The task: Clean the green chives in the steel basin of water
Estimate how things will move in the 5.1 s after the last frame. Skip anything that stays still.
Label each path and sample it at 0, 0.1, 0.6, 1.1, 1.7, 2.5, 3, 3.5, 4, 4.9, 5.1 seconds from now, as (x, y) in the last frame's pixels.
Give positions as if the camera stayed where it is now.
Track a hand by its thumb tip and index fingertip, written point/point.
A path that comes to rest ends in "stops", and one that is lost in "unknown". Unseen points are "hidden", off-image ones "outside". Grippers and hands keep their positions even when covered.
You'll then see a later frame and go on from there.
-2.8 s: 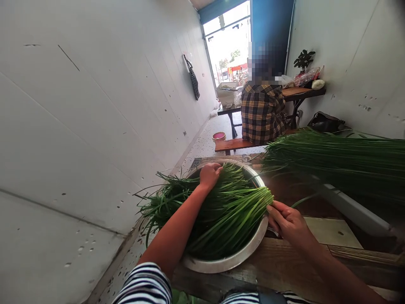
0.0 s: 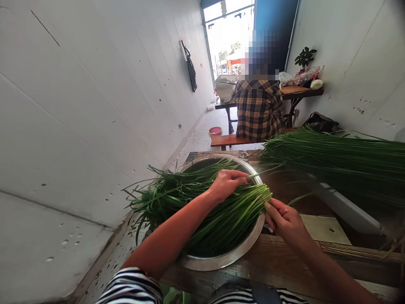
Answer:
bunch of green chives on a skewer: (237, 214) (237, 213) (236, 213) (232, 221) (237, 212) stops
left hand: (247, 179)/(251, 177) (248, 181)/(252, 179) (231, 176)/(237, 177) (228, 198)/(233, 196) (235, 171)/(241, 162) (249, 176)/(251, 174) stops
right hand: (264, 202)/(269, 220) (264, 202)/(268, 219) (265, 205)/(271, 220) (266, 224)/(274, 239) (267, 204)/(274, 220) stops

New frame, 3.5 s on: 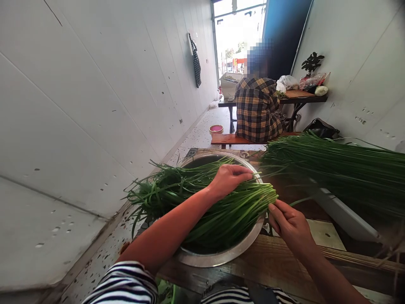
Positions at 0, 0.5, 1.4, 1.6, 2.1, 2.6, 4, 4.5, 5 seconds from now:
bunch of green chives on a skewer: (239, 210) (239, 211) (239, 211) (239, 211) (239, 211) (239, 211) (234, 144) (239, 137) (248, 125)
left hand: (254, 176)/(254, 175) (254, 176)/(254, 175) (254, 177)/(254, 175) (255, 177)/(255, 175) (254, 176)/(255, 175) (255, 177)/(255, 175) (199, 229)/(201, 222) (193, 239)/(202, 223) (125, 269)/(136, 278)
right hand: (268, 204)/(273, 220) (268, 204)/(274, 221) (268, 204)/(273, 220) (268, 205)/(273, 221) (268, 204)/(272, 219) (268, 203)/(274, 221) (314, 147)/(317, 195) unknown

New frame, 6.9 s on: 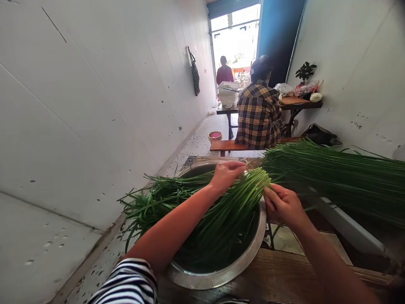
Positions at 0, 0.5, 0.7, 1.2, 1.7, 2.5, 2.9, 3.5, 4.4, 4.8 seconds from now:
bunch of green chives on a skewer: (233, 211) (234, 211) (234, 211) (234, 210) (234, 209) (241, 226) (241, 218) (235, 210) stops
left hand: (248, 168)/(246, 166) (249, 167)/(248, 165) (250, 167)/(248, 166) (251, 167)/(248, 165) (252, 172)/(252, 169) (235, 180)/(235, 180) (233, 183)/(234, 183) (248, 169)/(248, 168) (249, 170)/(250, 168) (251, 172)/(252, 170)
right hand: (264, 187)/(268, 202) (262, 189)/(267, 203) (262, 189)/(266, 203) (262, 190)/(264, 203) (264, 188)/(270, 206) (284, 233)/(292, 251) (278, 212)/(294, 235) (264, 191)/(272, 208) (265, 192)/(275, 210) (265, 192)/(274, 212)

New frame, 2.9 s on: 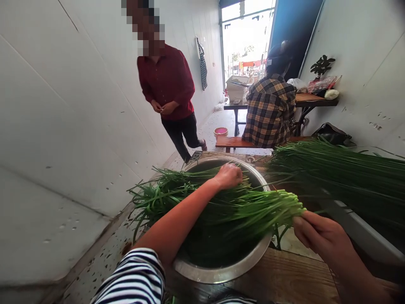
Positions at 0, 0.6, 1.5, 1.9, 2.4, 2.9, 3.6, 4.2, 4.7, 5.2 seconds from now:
bunch of green chives on a skewer: (250, 216) (243, 207) (244, 208) (245, 208) (245, 208) (242, 209) (242, 206) stops
left hand: (241, 180)/(241, 180) (259, 167)/(258, 165) (260, 167)/(260, 166) (261, 170)/(262, 167) (263, 170)/(264, 168) (232, 175)/(226, 176) (250, 167)/(253, 164) (258, 168)/(259, 167) stops
right hand: (291, 213)/(307, 238) (275, 190)/(282, 208) (276, 191)/(285, 210) (276, 191)/(285, 213) (277, 192)/(284, 211) (279, 201)/(293, 221) (277, 192)/(284, 209) stops

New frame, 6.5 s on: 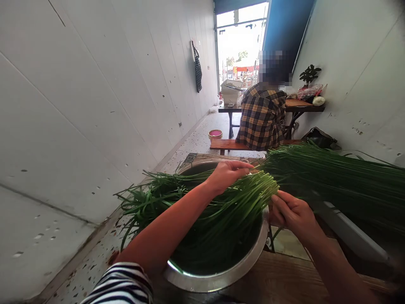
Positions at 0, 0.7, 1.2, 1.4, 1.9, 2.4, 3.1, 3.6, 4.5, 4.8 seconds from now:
bunch of green chives on a skewer: (240, 209) (239, 209) (238, 211) (237, 211) (239, 214) (240, 218) (242, 213) (250, 229) (252, 225) (247, 222)
left hand: (253, 170)/(255, 169) (254, 173)/(258, 172) (260, 174)/(260, 178) (258, 173)/(257, 179) (261, 179)/(258, 186) (270, 197)/(266, 194) (254, 175)/(258, 169) (235, 190)/(235, 189) (232, 202)/(232, 204) (242, 178)/(243, 178)
right hand: (270, 195)/(276, 211) (271, 196)/(277, 213) (271, 197)/(267, 203) (277, 200)/(267, 198) (276, 201)/(266, 198) (277, 205)/(266, 203) (286, 222)/(278, 218) (297, 245)/(296, 243) (297, 235)/(296, 253) (295, 227)/(298, 247)

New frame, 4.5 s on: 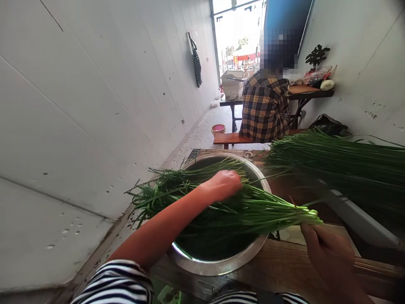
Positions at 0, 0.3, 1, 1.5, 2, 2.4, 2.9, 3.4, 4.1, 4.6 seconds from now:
bunch of green chives on a skewer: (256, 215) (251, 213) (247, 208) (247, 207) (249, 208) (249, 208) (249, 207) (249, 207) (254, 209) (253, 207)
left hand: (236, 194)/(237, 196) (244, 170)/(246, 170) (260, 167)/(260, 164) (262, 167)/(261, 163) (262, 166)/(261, 164) (264, 166)/(263, 164) (266, 168)/(264, 166) (253, 165)/(257, 165) (242, 184)/(243, 182) (240, 177)/(239, 176)
right hand: (301, 223)/(301, 240) (299, 215)/(303, 234) (285, 197)/(298, 216) (284, 197)/(297, 215) (284, 197)/(298, 217) (284, 198)/(297, 217) (285, 198)/(296, 217) (289, 202)/(305, 223) (294, 207)/(309, 230) (293, 206)/(309, 227)

